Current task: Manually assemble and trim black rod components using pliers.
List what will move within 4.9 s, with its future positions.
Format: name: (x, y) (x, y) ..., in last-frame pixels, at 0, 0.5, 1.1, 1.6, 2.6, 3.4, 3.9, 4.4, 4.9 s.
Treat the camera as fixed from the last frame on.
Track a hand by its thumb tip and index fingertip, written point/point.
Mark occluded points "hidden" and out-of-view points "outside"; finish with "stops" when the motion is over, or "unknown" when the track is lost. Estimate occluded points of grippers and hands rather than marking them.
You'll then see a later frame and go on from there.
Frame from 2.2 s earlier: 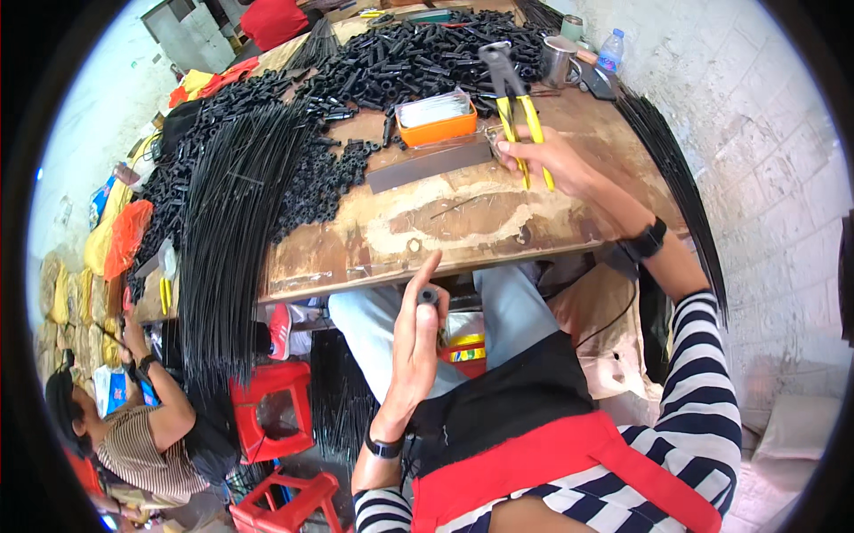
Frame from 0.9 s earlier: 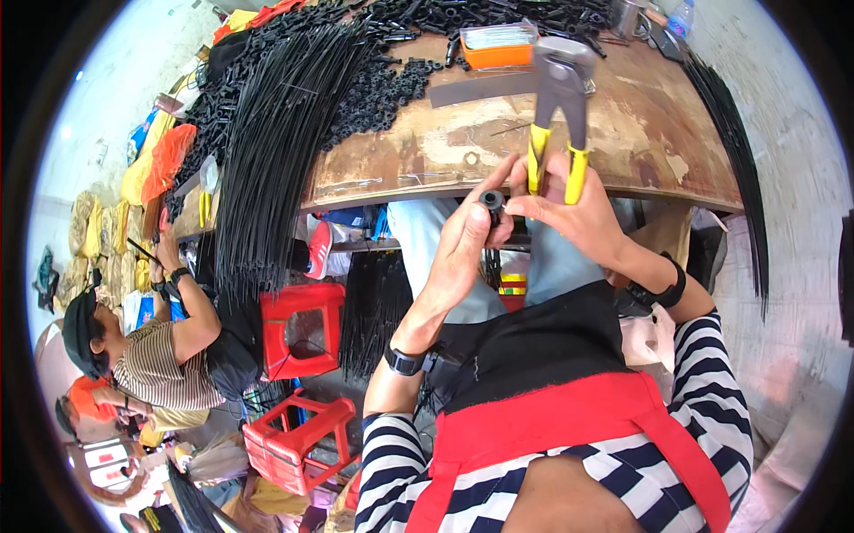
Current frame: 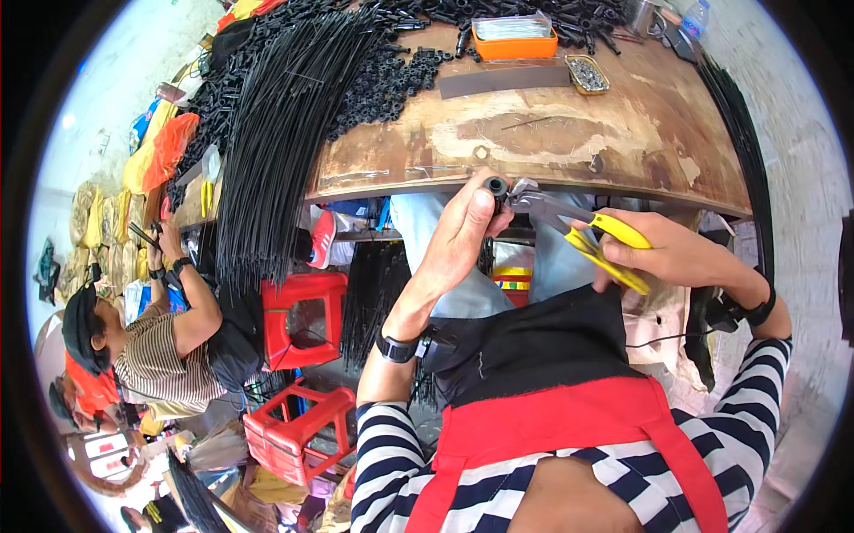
yellow-handled pliers: (576, 229) (590, 247) (627, 146) (682, 136) stops
black rod assembly with plastic hub: (496, 193) (509, 214) (392, 271) hidden hidden hidden hidden hidden hidden
left hand: (484, 192)/(511, 200) (501, 212)/(532, 202) (247, 155)/(310, 177) (345, 258)/(360, 256) (440, 289)/(438, 286) (456, 277)/(451, 277) (442, 283)/(435, 280) (540, 313)/(557, 298) (527, 305)/(541, 285)
right hand: (606, 250)/(581, 232) (612, 277)/(583, 235) (652, 181)/(641, 143) (686, 130)/(686, 111) (617, 110)/(615, 93) (612, 100)/(608, 84) (680, 134)/(675, 118) (754, 198)/(752, 195) (739, 161)/(742, 162)

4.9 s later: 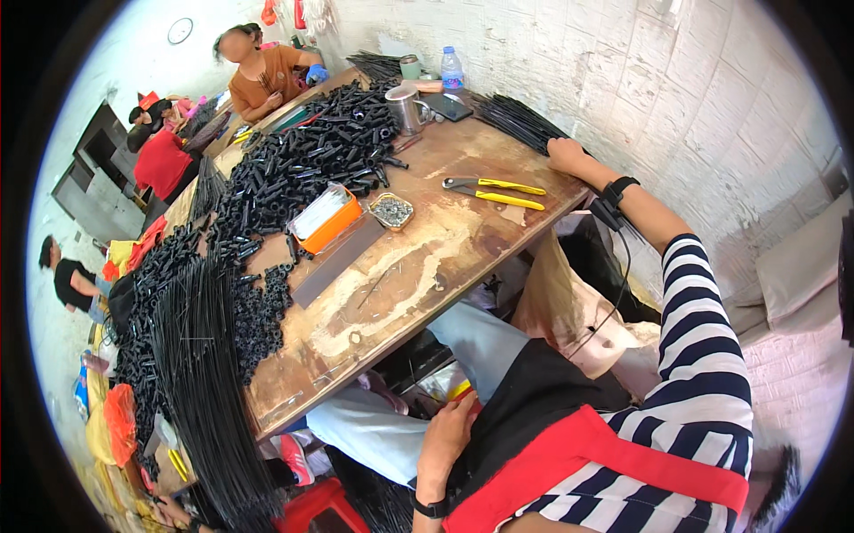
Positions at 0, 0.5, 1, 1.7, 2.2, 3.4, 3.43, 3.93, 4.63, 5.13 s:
bunch of thin black rods: hidden (562, 120) (478, 39) (260, 339) (289, 311) (381, 328) (370, 321) (363, 314) (316, 264) (357, 314)
left hand: (474, 415)/(474, 394) (482, 411)/(484, 390) (514, 385)/(526, 361) (316, 370)/(336, 363) (319, 343)/(335, 332) (371, 322)/(398, 298) (367, 318)/(392, 294) (365, 320)/(389, 294) (295, 287)/(335, 263) (294, 293)/(291, 277)
right hand: (553, 156)/(556, 154) (550, 119)/(561, 123) (456, 31)/(469, 38) (238, 318)/(264, 316) (243, 236)/(264, 261) (266, 182)/(254, 229) (265, 179)/(253, 231) (307, 249)/(282, 270) (311, 276)/(293, 275) (372, 344)/(365, 343)

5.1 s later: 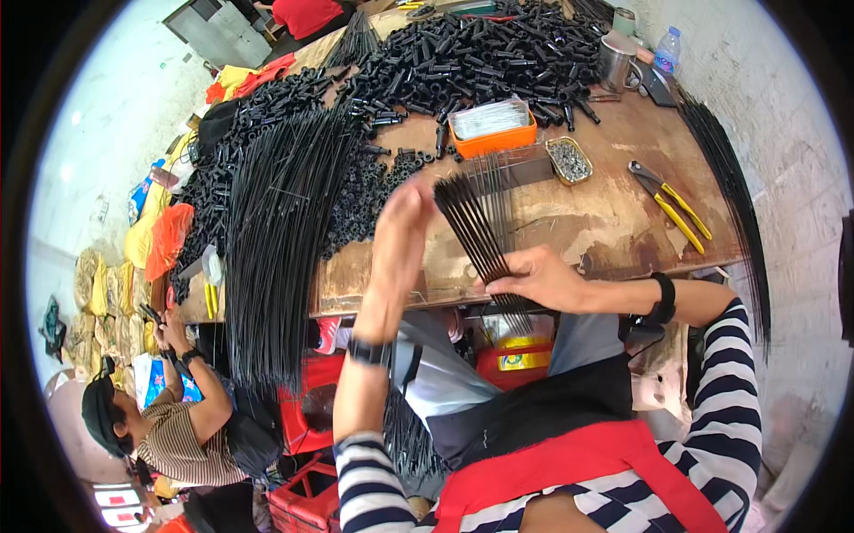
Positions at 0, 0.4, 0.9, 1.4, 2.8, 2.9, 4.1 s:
bunch of thin black rods: (491, 253) (504, 259) (502, 269) (499, 279) (500, 273) (499, 269) hidden
left hand: (433, 197)/(434, 176) (503, 269)/(505, 233) (499, 270)/(496, 231) (494, 268)/(491, 235) (506, 283)/(504, 254) (506, 285)/(505, 255) (497, 273)/(499, 237)
right hand: (492, 293)/(482, 285) (499, 301)/(486, 289) (500, 302)/(487, 291) (495, 303)/(483, 294) (522, 203)/(530, 197) (520, 195)/(528, 191) (523, 166)/(509, 156)

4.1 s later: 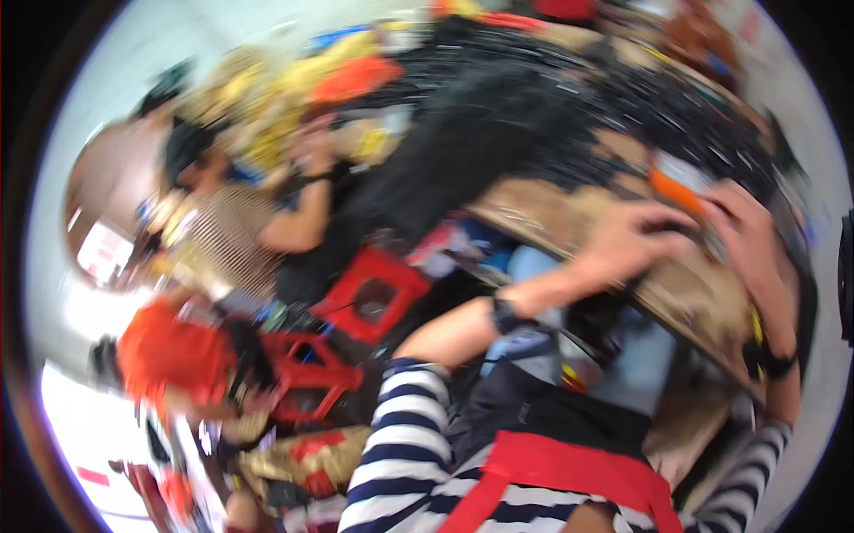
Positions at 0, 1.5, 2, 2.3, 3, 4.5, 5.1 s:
bunch of thin black rods: hidden (656, 253) (664, 258) (648, 255) (638, 266) (641, 262) (624, 296)
thin silver wire: hidden (684, 234) (678, 240) (643, 266) (623, 329) (626, 327) (573, 407)
left hand: (682, 244)/(688, 229) (664, 242)/(677, 227) (668, 260)/(680, 244) (619, 309)/(658, 265) (613, 283)/(662, 271) stops
right hand: (713, 206)/(709, 195) (698, 250)/(698, 238) (691, 250)/(690, 214) (712, 190)/(707, 184) (689, 172)/(689, 169) (686, 184)/(687, 180) (682, 192)/(678, 186)

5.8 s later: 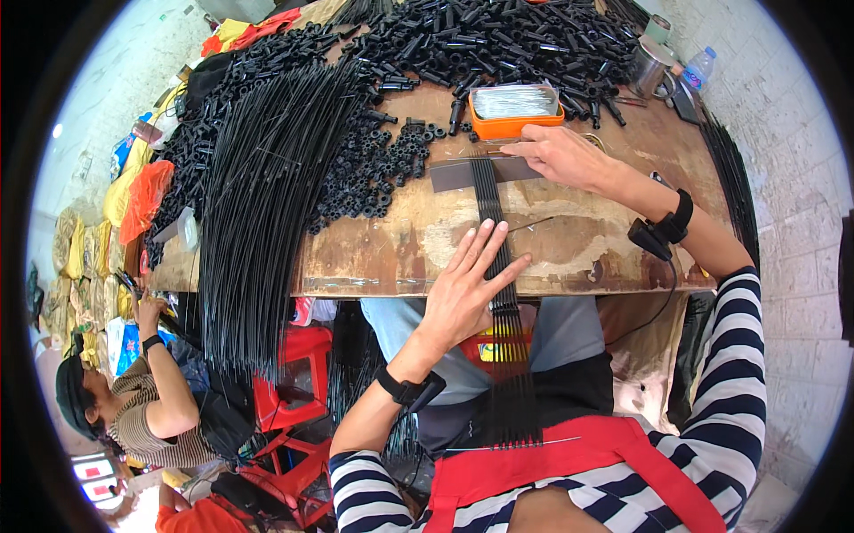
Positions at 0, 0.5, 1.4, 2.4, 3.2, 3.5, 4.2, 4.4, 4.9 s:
bunch of thin black rods: hidden hidden (499, 257) (702, 216) (541, 295) (543, 281) (550, 284) stops
right hand: (532, 159)/(509, 148) (514, 154)/(499, 145) (504, 332)/(483, 309) (606, 259)/(592, 231) (538, 302)/(520, 314) (536, 302)/(522, 314) (534, 308)/(535, 303) stops

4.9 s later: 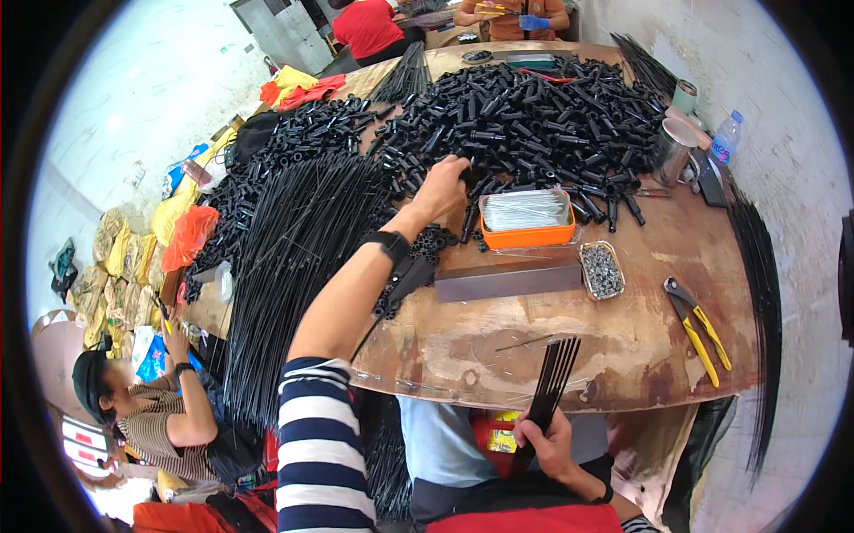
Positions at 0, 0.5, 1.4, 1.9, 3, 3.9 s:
black plastic tube hub: hidden hidden hidden (408, 167) hidden (421, 152)
left hand: (457, 181)/(469, 166) (429, 157)/(435, 146) (450, 167)/(446, 158) (418, 176)/(420, 170) (429, 145)/(432, 133) (423, 158)/(421, 151)

